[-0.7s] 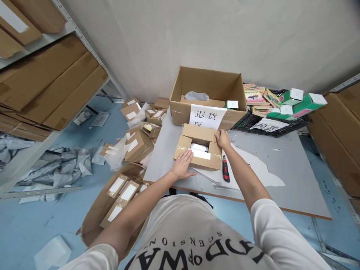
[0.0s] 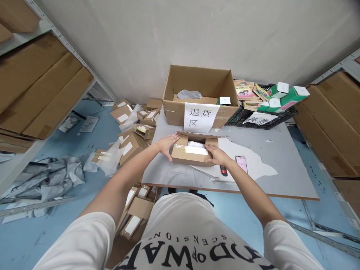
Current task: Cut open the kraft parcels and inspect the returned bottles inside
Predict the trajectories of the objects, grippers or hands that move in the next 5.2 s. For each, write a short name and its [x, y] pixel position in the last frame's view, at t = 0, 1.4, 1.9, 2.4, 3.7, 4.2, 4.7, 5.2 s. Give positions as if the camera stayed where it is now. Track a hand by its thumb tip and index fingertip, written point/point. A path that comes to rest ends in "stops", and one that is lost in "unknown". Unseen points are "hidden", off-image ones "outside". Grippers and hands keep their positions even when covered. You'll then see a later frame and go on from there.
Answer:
left hand: [173, 159]/[180, 138] [180, 152]/[179, 138] [191, 156]/[176, 139] [178, 153]/[179, 148] [177, 154]/[181, 143] [179, 161]/[182, 136] [172, 147]/[165, 131] [170, 145]/[169, 140]
right hand: [205, 162]/[203, 147] [203, 166]/[205, 156] unknown

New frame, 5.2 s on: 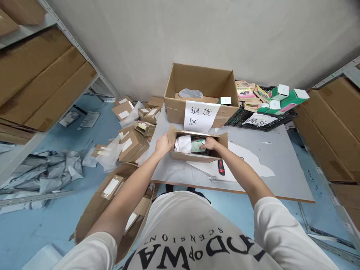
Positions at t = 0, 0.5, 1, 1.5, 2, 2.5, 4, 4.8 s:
small kraft parcel box: [197, 146] [190, 139] [188, 137] [191, 136] stops
green and white product carton: [199, 146] [199, 130] [226, 144] [210, 160] [209, 156] [213, 155] [212, 155] [211, 157]
left hand: [169, 141]/[169, 137] [164, 134]/[162, 129] [167, 128]/[162, 129] [178, 152]/[178, 145] [207, 162]/[202, 152] [215, 159]/[207, 148] [208, 164]/[214, 162] [208, 177]/[214, 164]
right hand: [201, 149]/[200, 139] [207, 130]/[203, 116] [234, 146]/[225, 129] [215, 165]/[208, 153] [211, 164]/[209, 148] [217, 160]/[217, 149] [220, 152]/[217, 151] [217, 154]/[217, 154]

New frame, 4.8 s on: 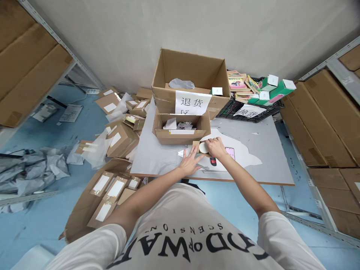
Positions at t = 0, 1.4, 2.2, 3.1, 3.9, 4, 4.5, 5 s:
cream bottle with metal lid: [203, 148] [204, 146] [205, 148] [217, 129] [198, 135] [199, 135] [207, 137] [198, 132]
left hand: [199, 168]/[205, 156] [199, 162]/[199, 146] [199, 159]/[198, 148] [203, 160]/[192, 138] [181, 131]/[187, 131] [180, 134]/[185, 133] [191, 150]/[195, 148] [173, 132]/[178, 132]
right hand: [208, 146]/[208, 146] [203, 151]/[209, 144] [204, 152]/[208, 145] [232, 133]/[231, 116] [213, 143]/[223, 128] [219, 139]/[226, 125] [229, 122]/[219, 120] [220, 142]/[221, 126]

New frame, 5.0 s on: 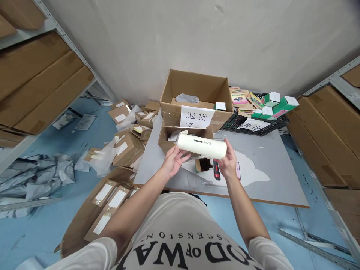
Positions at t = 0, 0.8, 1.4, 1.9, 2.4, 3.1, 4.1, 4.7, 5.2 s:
cream bottle with metal lid: [201, 146] [193, 153] [197, 153] [189, 159] [188, 167] [210, 148] [212, 158] [212, 160] [207, 163]
left hand: [178, 145]/[182, 145] [191, 154]/[192, 144] [196, 162]/[192, 147] [189, 162]/[196, 157] [181, 163]/[202, 166] [192, 169]/[193, 161] [202, 177]/[201, 161] [205, 173]/[204, 159] [203, 173]/[203, 159]
right hand: [223, 157]/[224, 141] [204, 168]/[200, 157] [195, 169]/[201, 155] [203, 166]/[204, 153] [204, 148]/[198, 141] [221, 145]/[226, 131] [220, 162]/[225, 148] [218, 166]/[219, 152] [210, 170]/[208, 158]

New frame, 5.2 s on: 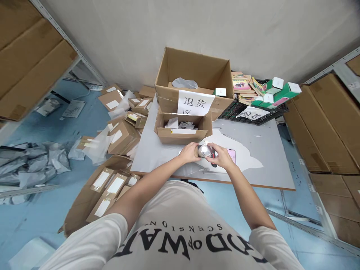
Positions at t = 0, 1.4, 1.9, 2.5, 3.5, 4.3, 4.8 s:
green and white product carton: [202, 153] [203, 153] [202, 151] [202, 151] [204, 151] [210, 146] [250, 75]
left hand: [201, 160]/[201, 147] [201, 161]/[200, 148] [202, 160]/[200, 146] [201, 159]/[195, 138] [197, 157]/[202, 150] [183, 144]/[183, 131] [183, 141]/[182, 127]
right hand: [207, 157]/[206, 146] [208, 160]/[202, 152] [202, 150]/[199, 150] [208, 154]/[206, 145] [206, 160]/[202, 149] [217, 153]/[214, 142] [277, 71]/[280, 49]

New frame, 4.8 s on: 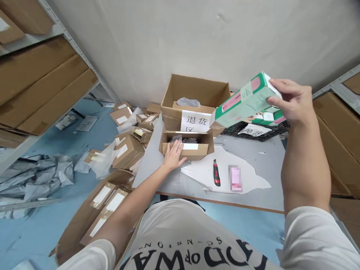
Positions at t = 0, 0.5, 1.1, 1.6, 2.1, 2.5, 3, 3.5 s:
green and white product carton: [245, 102] [226, 103] [214, 103] [215, 105] [215, 110] stops
left hand: [185, 158]/[184, 145] [185, 162]/[184, 149] [185, 163]/[183, 150] [186, 161]/[184, 149] [184, 160]/[184, 149] [170, 158]/[160, 145] [169, 161]/[167, 150] [165, 163]/[165, 151]

